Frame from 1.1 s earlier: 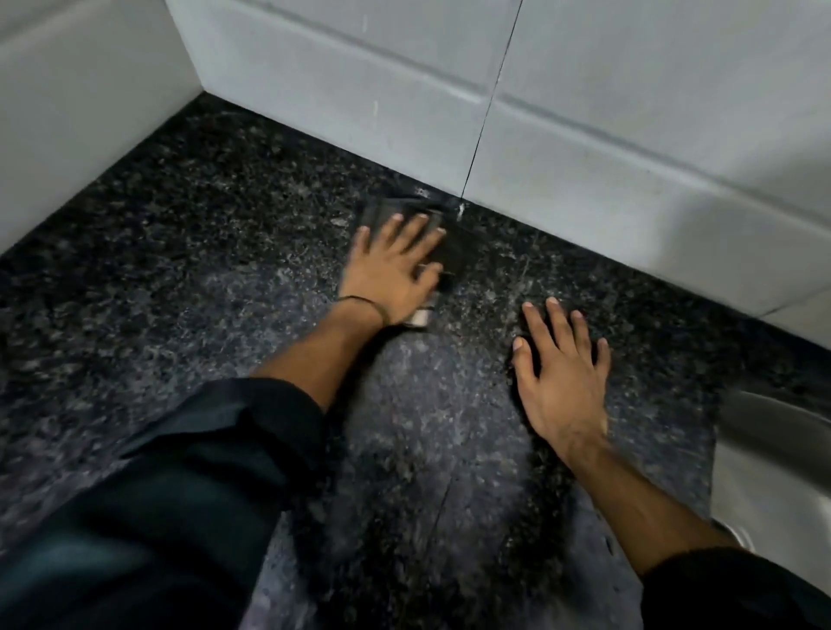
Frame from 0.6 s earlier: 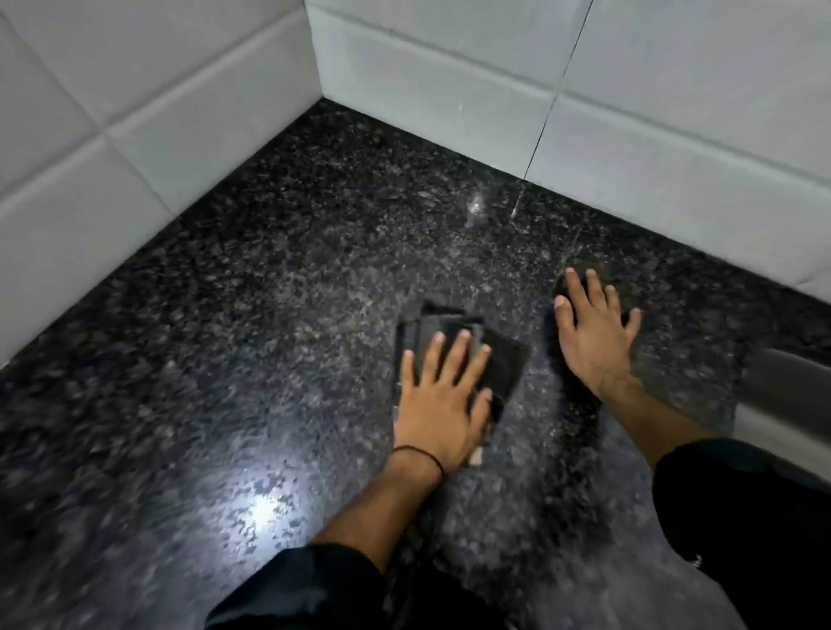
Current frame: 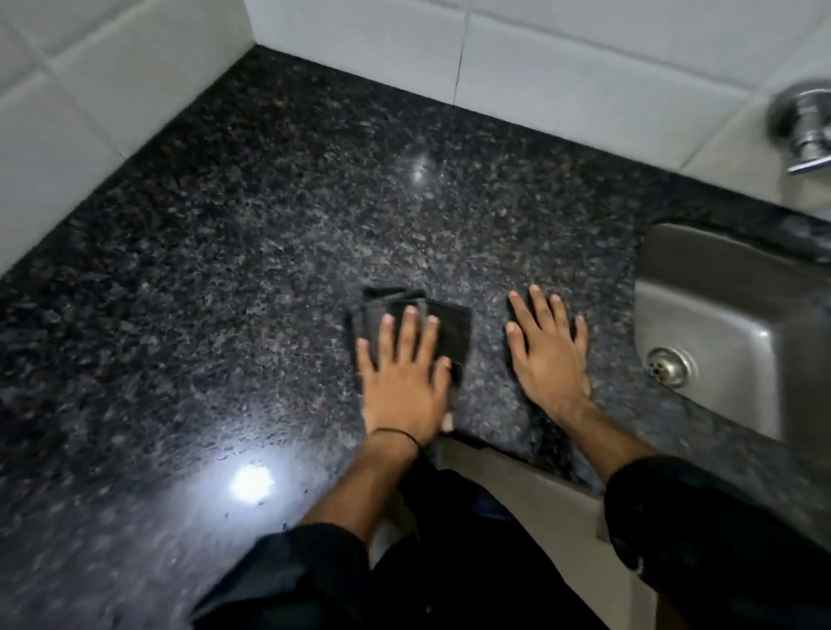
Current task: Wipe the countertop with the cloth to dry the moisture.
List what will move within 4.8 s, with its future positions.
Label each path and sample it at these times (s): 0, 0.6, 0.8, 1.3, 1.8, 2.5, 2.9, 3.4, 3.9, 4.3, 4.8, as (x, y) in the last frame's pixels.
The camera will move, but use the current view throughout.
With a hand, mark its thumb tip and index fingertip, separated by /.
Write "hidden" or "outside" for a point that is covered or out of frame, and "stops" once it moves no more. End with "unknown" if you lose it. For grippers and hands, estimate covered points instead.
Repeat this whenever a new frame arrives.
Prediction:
dark plaid cloth: (410, 351) (418, 277) (525, 288) (547, 266) (533, 184) (567, 220) (597, 345) (551, 428) (675, 470) (756, 506) (754, 498)
left hand: (441, 362)/(427, 321) (453, 278)/(435, 248) (561, 296)/(552, 262) (483, 217)/(469, 197) (477, 224)/(463, 198) (466, 225)/(454, 203) (468, 287)/(456, 259) (470, 359)/(453, 320) (569, 415)/(567, 371) (585, 422)/(578, 378) (690, 420)/(680, 389)
right hand: (513, 325)/(516, 296) (561, 325)/(559, 298) (580, 310)/(574, 283) (525, 242)/(534, 215) (510, 165)/(514, 140) (544, 202)/(549, 179) (569, 338)/(567, 300) (520, 421)/(520, 376) (636, 436)/(667, 403) (708, 474)/(737, 433) (748, 479)/(785, 437)

